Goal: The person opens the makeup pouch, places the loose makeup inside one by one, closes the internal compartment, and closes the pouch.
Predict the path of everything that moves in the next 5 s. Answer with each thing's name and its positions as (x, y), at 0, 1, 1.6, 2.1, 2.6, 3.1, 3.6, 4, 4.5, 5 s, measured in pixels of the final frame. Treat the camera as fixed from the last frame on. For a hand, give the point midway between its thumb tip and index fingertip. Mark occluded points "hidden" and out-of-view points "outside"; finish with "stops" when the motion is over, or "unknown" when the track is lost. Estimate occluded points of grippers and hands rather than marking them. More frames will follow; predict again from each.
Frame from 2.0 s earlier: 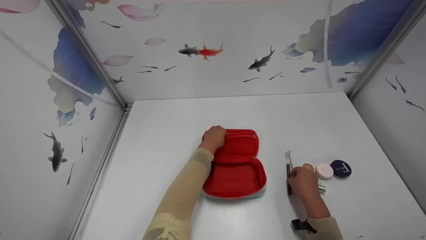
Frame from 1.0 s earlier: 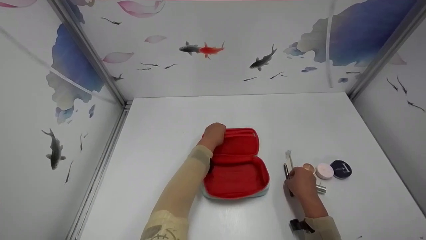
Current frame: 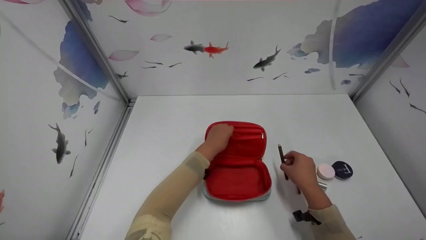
red-lined makeup pouch: (237, 163) (240, 168) (240, 169) (240, 168) (239, 168) (238, 171) (238, 171) (238, 170) (240, 162) (240, 161)
dark makeup pencil: (283, 162) (267, 137) (256, 129) (249, 134) (250, 137) (249, 140) stops
left hand: (234, 141) (238, 142) (240, 143) (241, 141) (240, 141) (243, 140) (242, 141) (241, 140) (238, 138) (237, 138)
right hand: (285, 161) (271, 138) (261, 129) (253, 135) (254, 140) (258, 146) (255, 146) (254, 143) (262, 137) (286, 141)

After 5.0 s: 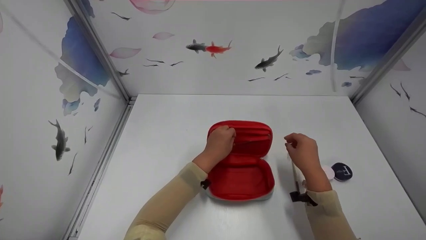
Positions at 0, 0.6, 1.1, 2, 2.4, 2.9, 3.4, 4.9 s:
thin makeup brush: (296, 175) (296, 175) (294, 172) (294, 171) (293, 170) (296, 169) (290, 161) (280, 127)
right hand: (287, 142) (293, 154) (295, 164) (296, 169) (296, 170) (296, 163) (291, 155) (282, 128)

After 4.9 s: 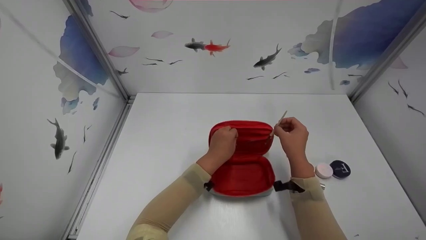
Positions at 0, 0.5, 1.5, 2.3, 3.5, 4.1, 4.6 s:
thin makeup brush: (278, 124) (265, 120) (254, 130) (247, 138) (244, 143) stops
left hand: (239, 137) (239, 138) (239, 138) (241, 139) (241, 135) (235, 132) (232, 128)
right hand: (280, 126) (271, 119) (257, 129) (253, 138) (266, 137) (285, 143) (291, 150)

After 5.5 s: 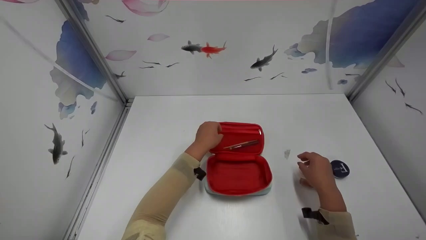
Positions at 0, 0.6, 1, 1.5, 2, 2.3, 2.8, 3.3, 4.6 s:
lip gloss tube with silver cap: (304, 182) (304, 182) (304, 182) (308, 180) (308, 180) (307, 180) (305, 181) (299, 180) (271, 168)
left hand: (224, 134) (213, 150) (213, 156) (215, 163) stops
right hand: (300, 161) (306, 171) (307, 177) (306, 181) (305, 180) (304, 182) (302, 181) (297, 180) (271, 169)

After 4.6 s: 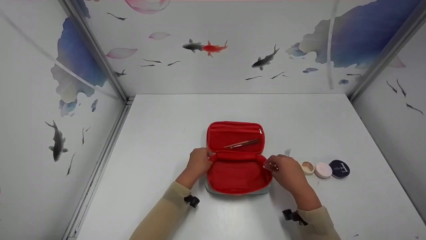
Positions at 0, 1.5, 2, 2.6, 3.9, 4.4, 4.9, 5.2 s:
lip gloss tube with silver cap: (272, 167) (231, 174) (221, 181) (219, 185) (223, 186) stops
right hand: (271, 168) (232, 175) (222, 184) (220, 187) (227, 181) (241, 174) (256, 166) (263, 164)

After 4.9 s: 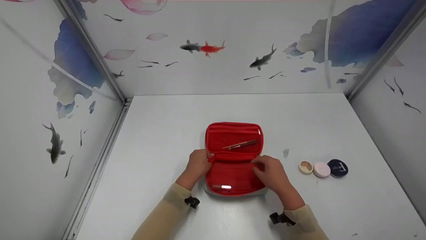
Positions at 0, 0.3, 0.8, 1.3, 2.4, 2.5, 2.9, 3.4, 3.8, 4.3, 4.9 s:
small round beige jar: (306, 167) (306, 167) (306, 167) hidden hidden hidden (293, 163) (292, 163) (290, 164) (287, 164) (281, 159)
right hand: (255, 166) (262, 164) (276, 158) (289, 157) (298, 159) (297, 160) (296, 162) (294, 164) (292, 165) (289, 166) (283, 159)

